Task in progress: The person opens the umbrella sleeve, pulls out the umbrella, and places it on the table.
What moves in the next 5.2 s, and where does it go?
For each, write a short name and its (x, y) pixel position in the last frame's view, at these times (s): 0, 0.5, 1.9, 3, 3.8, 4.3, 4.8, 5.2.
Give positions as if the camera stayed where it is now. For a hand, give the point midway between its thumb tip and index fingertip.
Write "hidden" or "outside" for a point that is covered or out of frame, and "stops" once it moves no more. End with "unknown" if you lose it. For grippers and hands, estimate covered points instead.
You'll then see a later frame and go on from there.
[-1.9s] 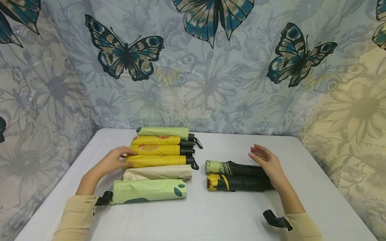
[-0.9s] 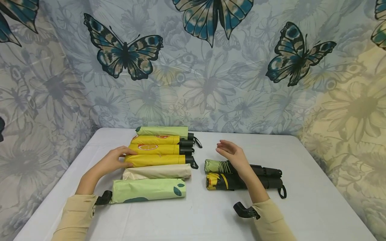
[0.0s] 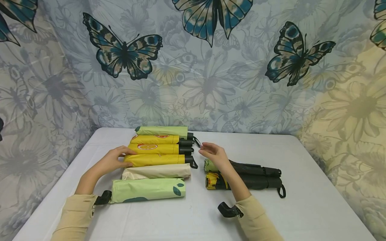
right hand: (206, 147) (197, 150) (190, 162) (190, 161) (194, 158) (197, 157) (199, 156) (205, 154)

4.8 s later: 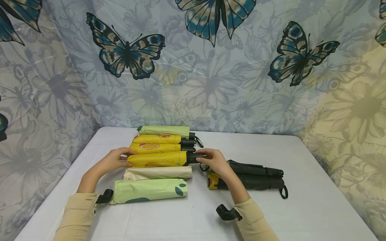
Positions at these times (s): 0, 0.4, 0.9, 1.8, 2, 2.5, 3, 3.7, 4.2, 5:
black and green folded umbrella: (193, 158) (195, 157) (196, 155) (198, 153) (198, 153) (198, 153) (200, 152) (206, 151) (217, 149) (232, 148)
right hand: (201, 156) (207, 154) (214, 150) (221, 146) (222, 145) (224, 145) (228, 144) (242, 141) (253, 138) (270, 140)

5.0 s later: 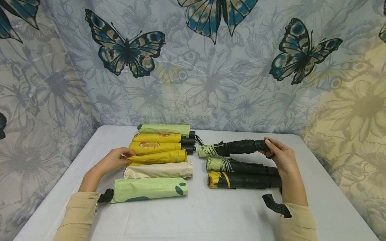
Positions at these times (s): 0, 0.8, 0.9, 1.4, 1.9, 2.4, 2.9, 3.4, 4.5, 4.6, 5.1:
black and green folded umbrella: (232, 147) (233, 152) (233, 153) (236, 155) stops
left hand: (138, 161) (138, 160) (138, 160) (137, 160) (138, 160) (138, 160) (138, 161) (138, 161) (137, 146) stops
right hand: (271, 139) (271, 142) (272, 143) (274, 147) (272, 153) (270, 155) (269, 156) (269, 157) (255, 141) (251, 140) (233, 139)

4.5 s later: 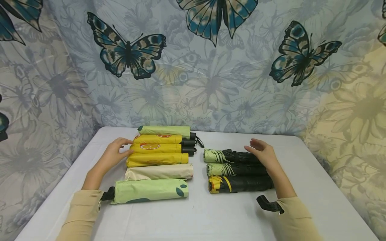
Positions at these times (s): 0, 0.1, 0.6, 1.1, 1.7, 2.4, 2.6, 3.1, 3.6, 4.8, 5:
right hand: (255, 142) (251, 141) (233, 140) (218, 140) (201, 142) (195, 148) (195, 149) (197, 149) (197, 148) stops

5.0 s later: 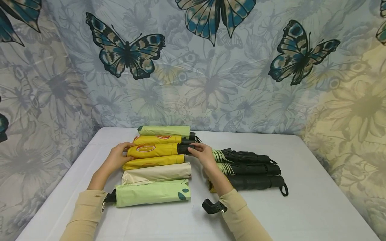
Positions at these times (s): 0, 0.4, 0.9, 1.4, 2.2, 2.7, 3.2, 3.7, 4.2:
black and green folded umbrella: (184, 149) (186, 147) (188, 147) (191, 146) (197, 144) (201, 142) (209, 140) (226, 139) (233, 143)
right hand: (195, 147) (201, 144) (209, 141) (213, 140) (227, 136) (236, 133) (247, 130) (263, 131) (268, 135)

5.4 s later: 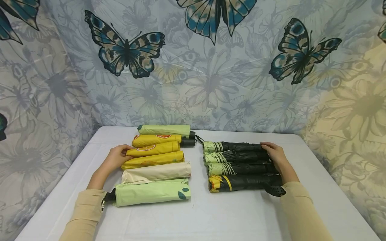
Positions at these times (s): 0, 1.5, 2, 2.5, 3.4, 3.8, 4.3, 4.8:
left hand: (138, 153) (138, 154) (138, 153) (138, 154) (138, 153) (138, 153) (139, 151) (135, 138)
right hand: (268, 142) (255, 130) (220, 132) (217, 141) (237, 142) (237, 142) (240, 134) (232, 132)

